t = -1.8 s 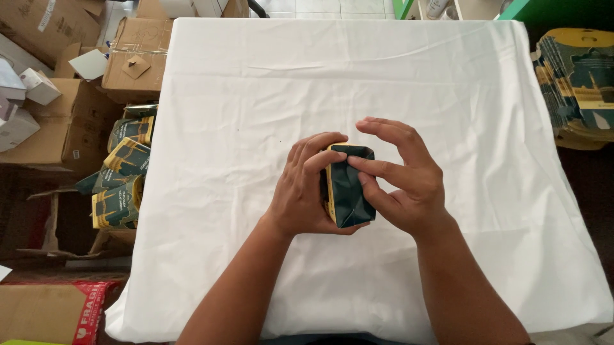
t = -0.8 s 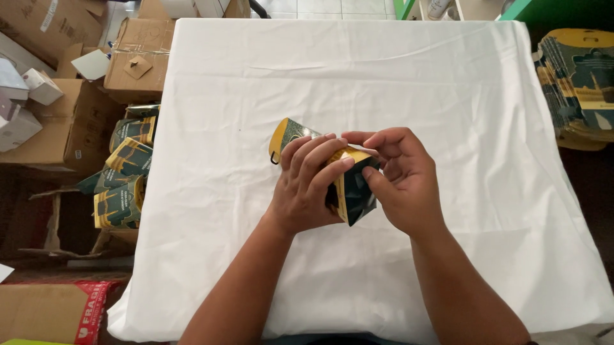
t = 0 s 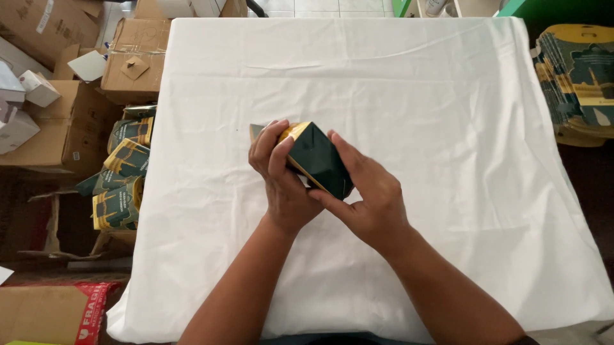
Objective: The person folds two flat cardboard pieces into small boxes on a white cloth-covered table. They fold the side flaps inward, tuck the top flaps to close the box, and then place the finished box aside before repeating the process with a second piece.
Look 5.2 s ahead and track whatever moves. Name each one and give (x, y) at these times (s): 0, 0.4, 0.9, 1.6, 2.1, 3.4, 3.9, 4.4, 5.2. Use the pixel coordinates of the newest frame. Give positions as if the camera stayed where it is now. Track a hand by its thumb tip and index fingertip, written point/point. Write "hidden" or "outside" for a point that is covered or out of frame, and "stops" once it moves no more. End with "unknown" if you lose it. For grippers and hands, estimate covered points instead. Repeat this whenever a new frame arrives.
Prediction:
green and yellow cardboard gift box: (309, 158) (326, 164) (341, 178) (337, 175) (353, 130) (340, 160) stops
left hand: (329, 161)/(292, 140) (327, 194)/(314, 155) (322, 205)/(315, 173) (280, 132)/(301, 124) (294, 136)/(249, 113) (351, 179)/(332, 145) (357, 176)/(333, 147) (348, 177)/(347, 159) (345, 169)/(342, 153)
right hand: (311, 190)/(337, 140) (333, 193)/(349, 138) (347, 208)/(355, 174) (358, 160)/(363, 105) (373, 144)/(416, 97) (379, 147)/(366, 139) (366, 153)/(366, 141) (364, 155)/(357, 150) (353, 169)/(353, 146)

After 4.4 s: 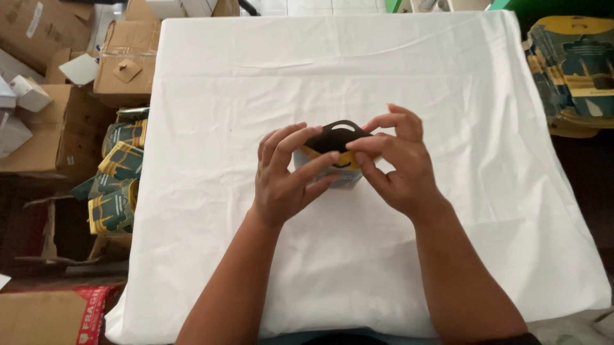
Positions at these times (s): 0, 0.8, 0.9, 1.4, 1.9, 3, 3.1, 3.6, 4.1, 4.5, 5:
green and yellow cardboard gift box: (338, 156) (336, 156) (335, 155) (334, 152) (333, 156) (329, 158) (330, 156) (336, 156) (349, 165) (345, 159) (332, 195)
left hand: (341, 174)/(340, 155) (337, 165)/(334, 150) (335, 164)/(331, 148) (329, 160)/(330, 152) (324, 162)/(314, 152) (326, 160)/(314, 136) (328, 163)/(315, 152) (327, 164)/(326, 163) (339, 175)/(339, 183) (333, 173)/(331, 172) (274, 133)/(296, 148)
right hand: (356, 151)/(349, 146) (346, 165)/(345, 143) (346, 165)/(346, 139) (349, 164)/(348, 139) (354, 158)/(352, 142) (352, 159)/(351, 136) (352, 157)/(349, 141) (351, 162)/(348, 149) (355, 149)/(354, 153) (398, 135)/(398, 132) (385, 125)/(369, 139)

